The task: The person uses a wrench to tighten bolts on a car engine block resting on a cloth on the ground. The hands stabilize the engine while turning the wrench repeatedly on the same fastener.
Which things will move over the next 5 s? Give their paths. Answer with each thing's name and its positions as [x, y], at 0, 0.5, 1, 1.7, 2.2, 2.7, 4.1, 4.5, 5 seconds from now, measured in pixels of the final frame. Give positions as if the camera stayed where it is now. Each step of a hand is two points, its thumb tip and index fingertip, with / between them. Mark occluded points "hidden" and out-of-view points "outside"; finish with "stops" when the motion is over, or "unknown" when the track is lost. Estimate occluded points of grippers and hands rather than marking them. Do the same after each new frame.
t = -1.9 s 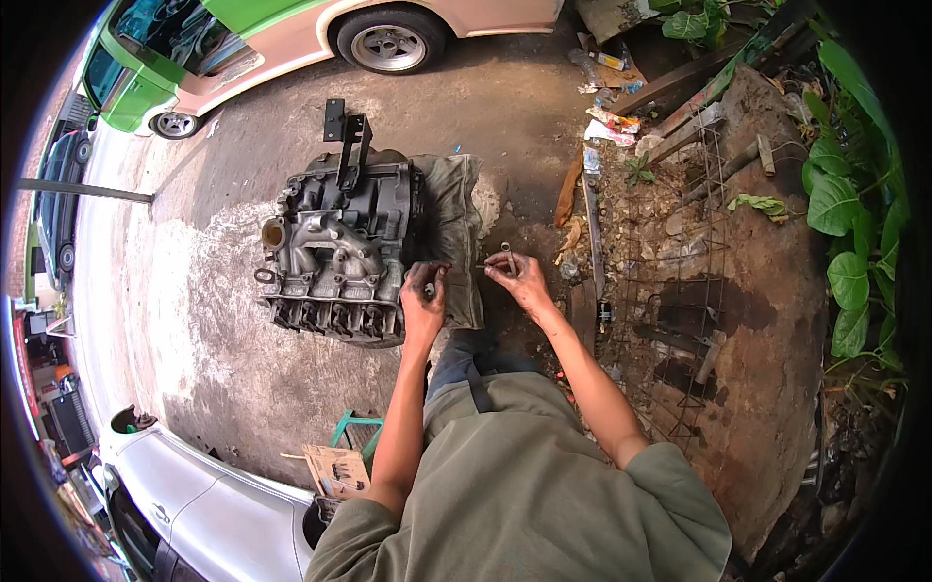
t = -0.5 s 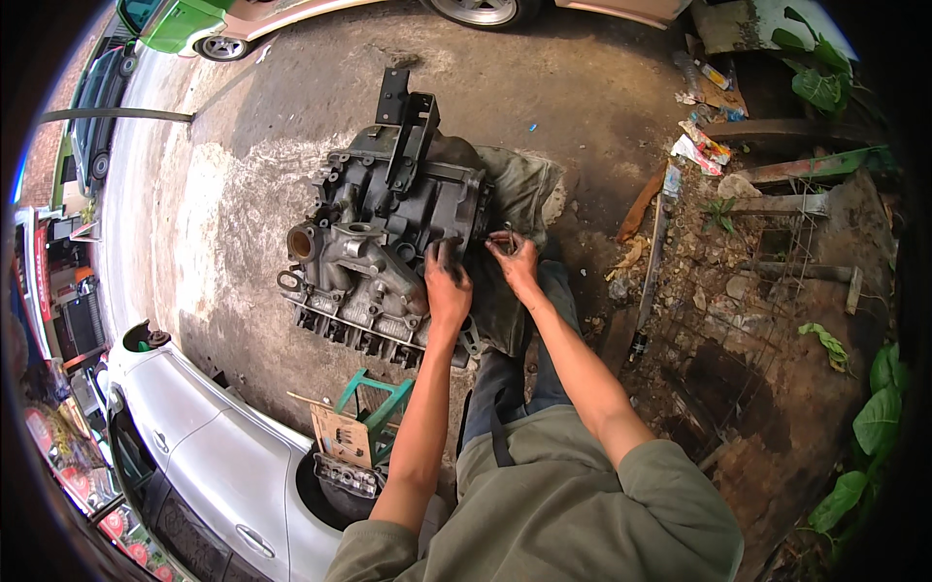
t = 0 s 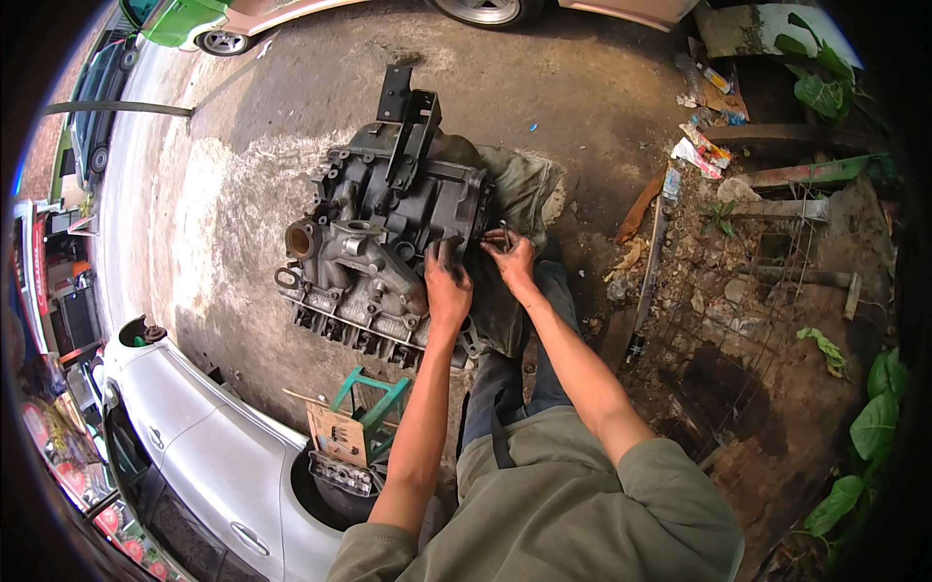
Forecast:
small metal wrench: [504, 237] [501, 238] [502, 236] [502, 233] [499, 231] [502, 235] [504, 260] [515, 246] [510, 215]
right hand: [481, 244]/[486, 237] [484, 238]/[487, 241] [485, 238]/[488, 237] [486, 233]/[490, 239] [486, 231]/[488, 242] [486, 238]/[489, 239] [492, 257]/[494, 251] [518, 229]/[520, 236] [507, 206]/[519, 210]

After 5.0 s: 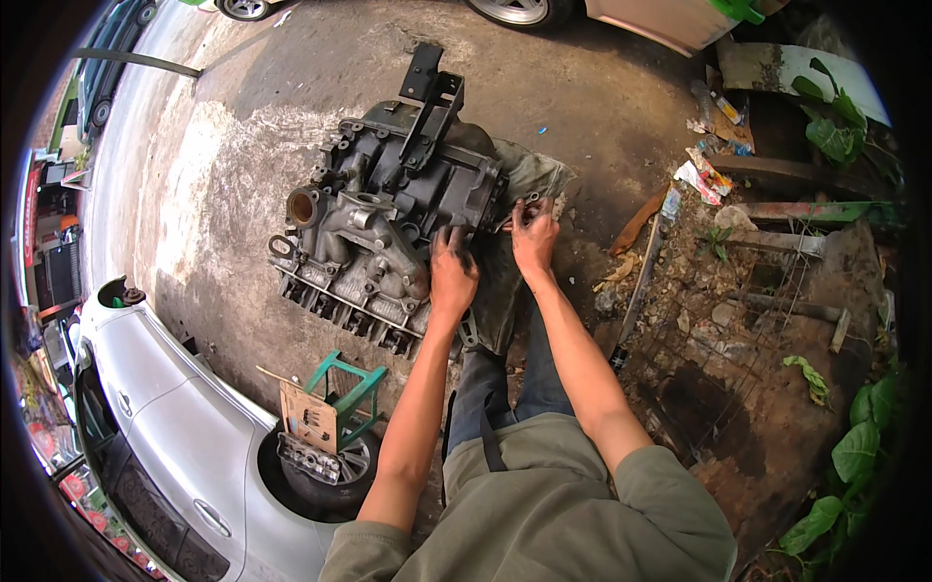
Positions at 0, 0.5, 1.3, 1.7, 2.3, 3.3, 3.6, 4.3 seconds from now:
small metal wrench: [518, 211] [515, 203] [509, 219] [508, 255] [512, 213] [505, 214] [498, 218] [502, 222]
left hand: [463, 251]/[466, 228] [462, 250]/[466, 227] [478, 300]/[476, 275] [486, 293]/[487, 284] [485, 290]/[487, 279] [481, 292]/[489, 286] [482, 295]/[488, 284] [489, 306]/[486, 286]
right hand: [517, 202]/[528, 207] [505, 196]/[511, 203] [508, 205]/[506, 208] [518, 242]/[513, 243] [506, 211]/[507, 210] [501, 217]/[501, 216] [495, 224]/[496, 219] [500, 227]/[501, 222]

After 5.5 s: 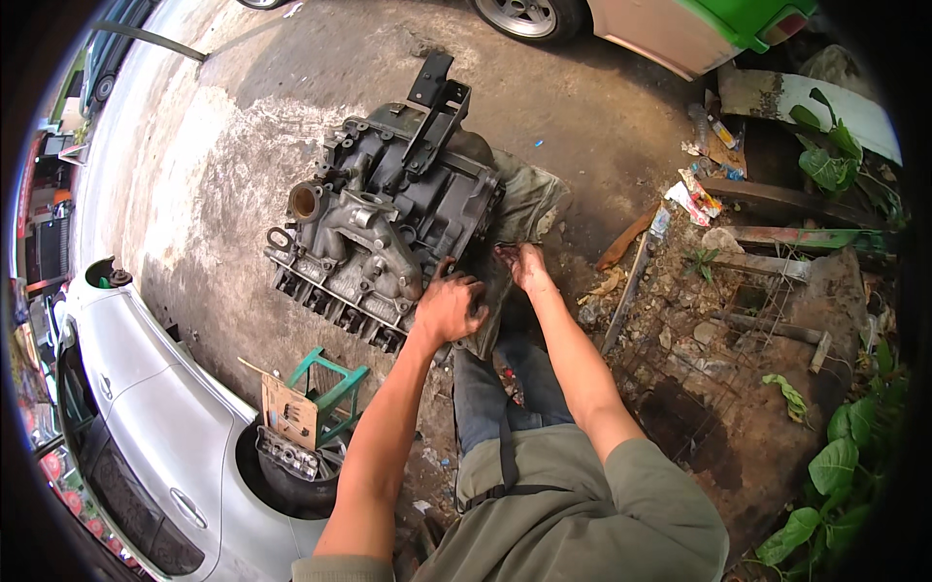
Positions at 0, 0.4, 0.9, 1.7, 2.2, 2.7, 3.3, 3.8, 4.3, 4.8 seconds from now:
small metal wrench: [505, 250] [513, 213] [501, 215] [497, 217] [492, 228] [496, 245] [509, 219] [493, 222] stops
left hand: [485, 309]/[482, 291] [482, 319]/[480, 312] [484, 329]/[481, 318] [438, 264]/[435, 245] [444, 270]/[439, 261] [440, 261]/[434, 249] stops
right hand: [515, 242]/[506, 241] [504, 217]/[503, 213] [495, 220]/[495, 219] [493, 221]/[493, 220] [494, 232]/[491, 227] [496, 236]/[492, 238] [502, 223]/[500, 221] [491, 227]/[492, 223] stops

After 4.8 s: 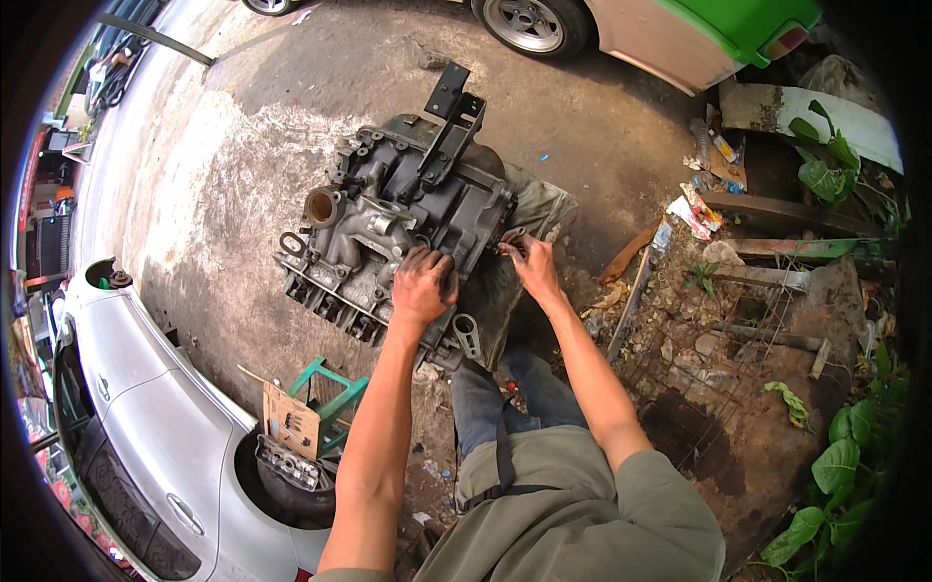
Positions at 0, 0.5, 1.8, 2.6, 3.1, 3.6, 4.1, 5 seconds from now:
small metal wrench: [511, 239] [498, 245] [509, 234] [505, 251] [532, 244] [512, 238] [513, 245] [510, 237]
right hand: [504, 244]/[505, 241] [498, 249]/[500, 240] [503, 235]/[505, 235] [499, 255]/[500, 249] [525, 241]/[524, 242] [506, 245]/[504, 242] [507, 251]/[505, 245] [504, 236]/[503, 237]

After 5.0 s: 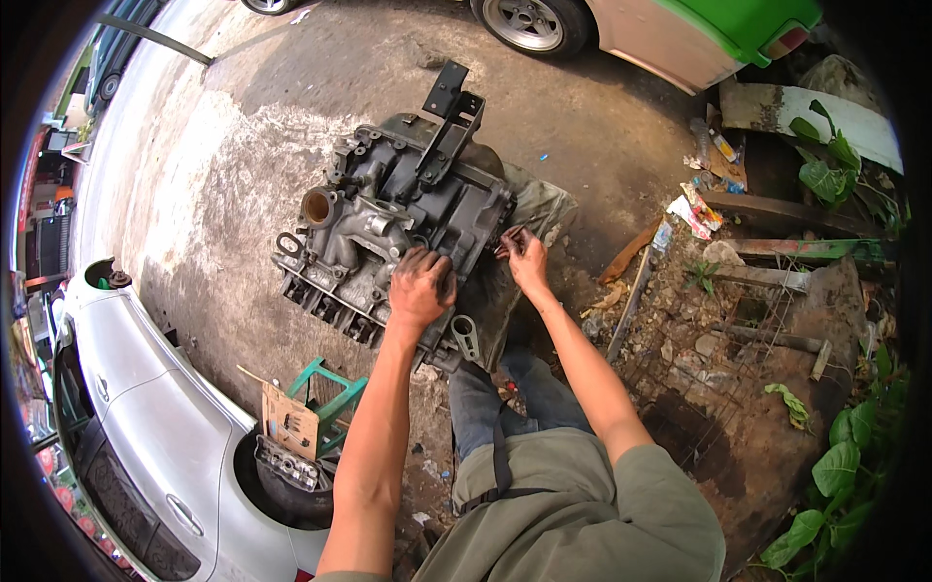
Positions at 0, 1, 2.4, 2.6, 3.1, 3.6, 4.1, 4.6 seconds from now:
small metal wrench: [510, 237] [520, 246] [506, 237] [505, 239] [509, 245] [506, 254] [514, 261] [503, 257]
right hand: [503, 237]/[503, 238] [508, 250]/[507, 247] [504, 245]/[503, 243] [502, 246]/[502, 243] [505, 251]/[503, 246] [501, 258]/[500, 252] stops

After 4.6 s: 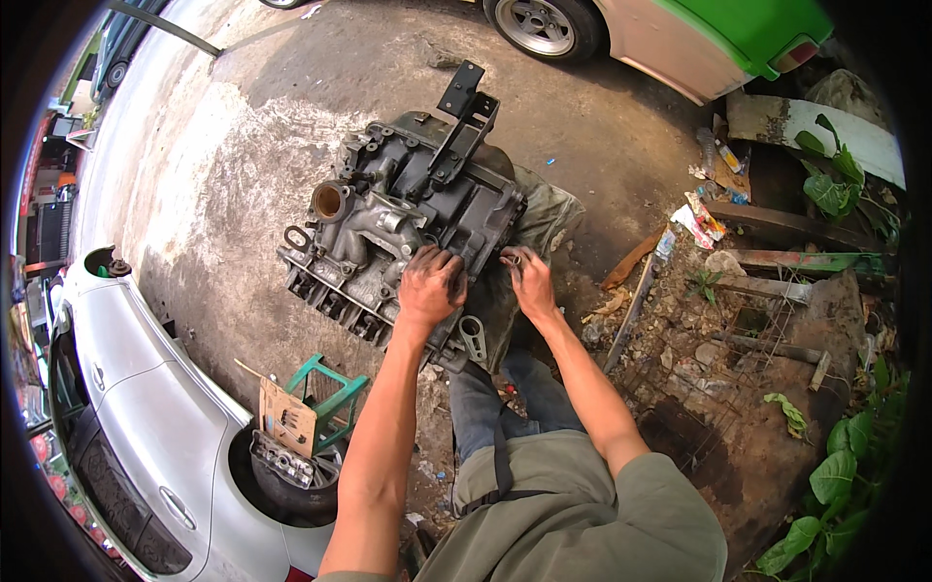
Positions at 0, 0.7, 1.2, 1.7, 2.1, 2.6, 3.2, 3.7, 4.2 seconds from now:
small metal wrench: [511, 259] [508, 280] [515, 246] [530, 245] [522, 241] [514, 230] [514, 239] [527, 254] [536, 257]
right hand: [511, 264]/[505, 251] [510, 285]/[501, 265] [519, 238]/[516, 239] [526, 242]/[522, 241] [521, 238]/[515, 239] [509, 231]/[506, 234] [517, 240]/[512, 237] [538, 249]/[532, 246] [529, 257]/[526, 259]

